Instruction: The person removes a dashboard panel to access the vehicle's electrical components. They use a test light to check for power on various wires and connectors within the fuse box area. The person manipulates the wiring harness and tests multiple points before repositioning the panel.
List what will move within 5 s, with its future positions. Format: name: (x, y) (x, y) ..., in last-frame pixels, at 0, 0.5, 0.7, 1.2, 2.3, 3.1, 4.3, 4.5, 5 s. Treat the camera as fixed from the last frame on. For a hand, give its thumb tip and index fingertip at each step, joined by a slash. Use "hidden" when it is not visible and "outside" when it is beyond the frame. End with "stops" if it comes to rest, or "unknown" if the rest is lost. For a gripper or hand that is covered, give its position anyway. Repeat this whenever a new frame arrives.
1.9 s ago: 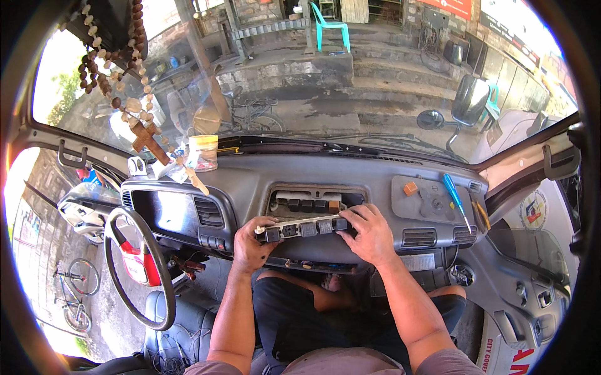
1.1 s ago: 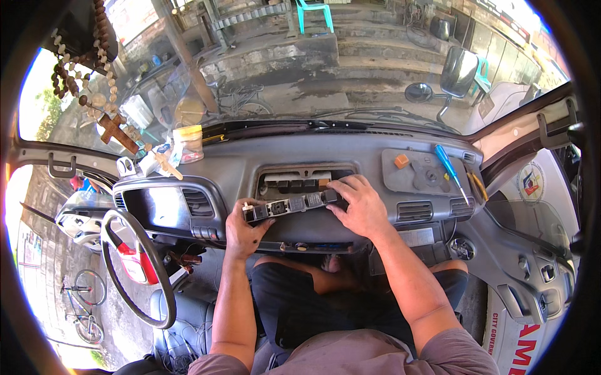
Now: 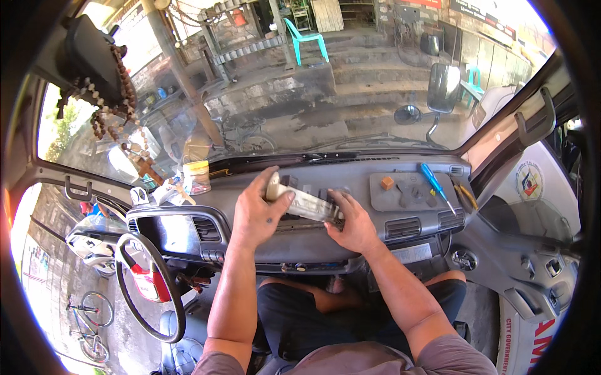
long white relay holder block: (305, 202) (332, 234) (345, 239) (364, 232) (295, 211) (298, 213) (303, 194) (304, 190) (298, 188)
left hand: (288, 194)/(274, 171) (338, 273)/(336, 253) (354, 290)/(357, 267) (395, 291)/(408, 261) (266, 204)/(254, 189) (269, 209)/(255, 197) (273, 171)/(264, 167) (287, 165)/(272, 157) (296, 200)/(269, 159)
right hand: (331, 221)/(334, 190) (368, 217)/(370, 202) (368, 229)/(367, 221) (384, 238)/(379, 247) (301, 227)/(306, 209) (285, 227)/(285, 210) (323, 221)/(330, 206) (324, 224)/(328, 212) (313, 198)/(315, 178)

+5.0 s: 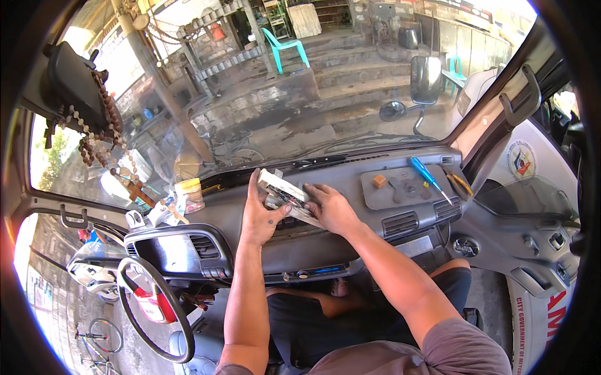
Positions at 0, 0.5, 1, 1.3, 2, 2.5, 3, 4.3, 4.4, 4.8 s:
long white relay holder block: (291, 196) (289, 204) (288, 208) (287, 209) (287, 210) (290, 209) (291, 210) stops
left hand: (290, 208)/(259, 170) (282, 212)/(252, 180) (274, 199)/(250, 187) (270, 208)/(253, 186) (269, 208)/(251, 185) (273, 212)/(251, 188) (275, 214)/(249, 190) (273, 222)/(247, 196) (274, 224)/(248, 200) (276, 225)/(254, 200)
right hand: (307, 204)/(307, 185) (304, 199)/(300, 194) (301, 205)/(298, 198) (301, 206)/(298, 199) (300, 206)/(299, 197) (304, 230)/(297, 216) (305, 235)/(297, 216) (301, 243)/(292, 222) (300, 238)/(295, 216) (302, 235)/(300, 211)

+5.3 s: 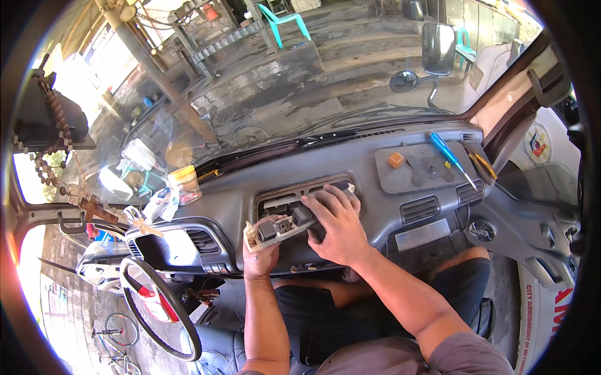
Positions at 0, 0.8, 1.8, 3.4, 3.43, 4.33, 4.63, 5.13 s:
long white relay holder block: (299, 219) (298, 228) (295, 203) (304, 215) (304, 218) (315, 235) (320, 227) (305, 236)
left hand: (278, 238)/(265, 217) (256, 241)/(267, 234) (265, 214)/(264, 203) (285, 242)/(267, 212) (287, 245)/(272, 215) (313, 259)/(301, 233) (283, 320)/(269, 304) outside
right hand: (312, 232)/(306, 199) (309, 235)/(307, 214) (305, 233)/(295, 212) (330, 274)/(318, 262) (337, 278)/(325, 268) (340, 242)/(325, 210) (342, 233)/(327, 207) (341, 235)/(324, 208)

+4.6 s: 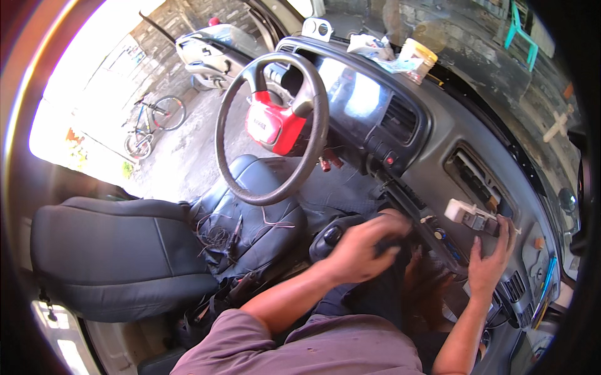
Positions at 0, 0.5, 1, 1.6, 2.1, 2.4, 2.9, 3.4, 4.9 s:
long white relay holder block: (479, 219) (474, 215) (480, 218) (482, 219) (493, 226) (480, 220) stops
test light probe with wire: (241, 284) (261, 279) (289, 270) (462, 249) (499, 266) (501, 295) (499, 276) (496, 271) (503, 279)
left hand: (389, 254)/(399, 231) (231, 252)/(222, 247) (297, 263)/(296, 240) (433, 251)/(444, 229) (446, 267)/(452, 204) (440, 221)/(448, 188) (432, 218)/(448, 193) (429, 218)/(446, 196) (427, 218)/(443, 199)
right hand: (482, 241)/(501, 216) (486, 244)/(504, 217) (473, 241)/(500, 216) (444, 264)/(452, 252) (496, 246)/(513, 244) (485, 265)/(500, 254) (473, 253)/(487, 244) (467, 254)/(480, 240) (478, 251)/(493, 246)

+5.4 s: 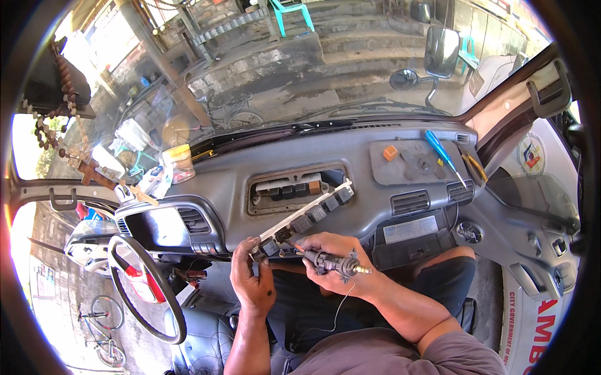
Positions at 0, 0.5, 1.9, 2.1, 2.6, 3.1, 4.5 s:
test light probe with wire: (331, 262) (326, 261) (316, 267) (312, 271) (311, 253) stops
left hand: (261, 261)/(254, 241) (259, 260)/(253, 241) (261, 259)/(254, 240) (266, 259)/(257, 239) (262, 255)/(241, 229) (123, 284)/(131, 285) (128, 274)/(137, 269)
right hand: (305, 264)/(303, 247) (302, 260)/(300, 243) (293, 265)/(286, 246) (294, 256)/(288, 242) (298, 244)/(292, 232) (288, 250)/(284, 235) (289, 250)/(286, 234)

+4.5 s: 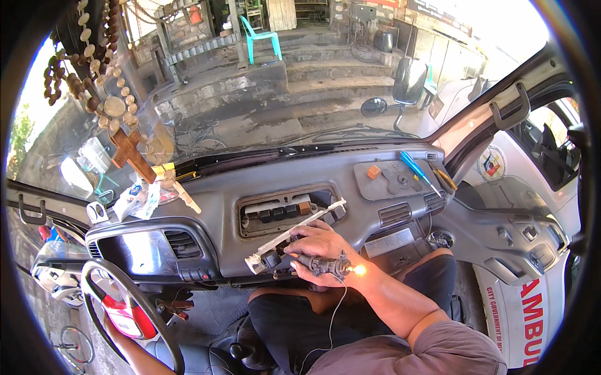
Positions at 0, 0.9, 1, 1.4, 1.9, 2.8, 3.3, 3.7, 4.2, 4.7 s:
test light probe with wire: (324, 265) (321, 266) (321, 267) (324, 265) (300, 345) (302, 340) stops
small orange relay: (373, 172) (373, 172) (373, 172) (373, 172) (373, 172) (329, 231) (311, 241) (309, 237) (298, 243) hidden
left hand: (100, 306)/(108, 301) (101, 322)/(108, 317) (108, 345)/(103, 345) (276, 267)/(248, 243) (270, 261)/(252, 249) (279, 260)/(258, 250) (281, 258)/(261, 249) stops
right hand: (293, 267)/(289, 252) (292, 267)/(287, 252) (290, 266)/(286, 251) (293, 263)/(289, 250) (319, 341)/(310, 335) (329, 243)/(322, 221) (316, 252)/(307, 231) (312, 250)/(298, 231) (305, 249)/(289, 230) (295, 252)/(282, 244)

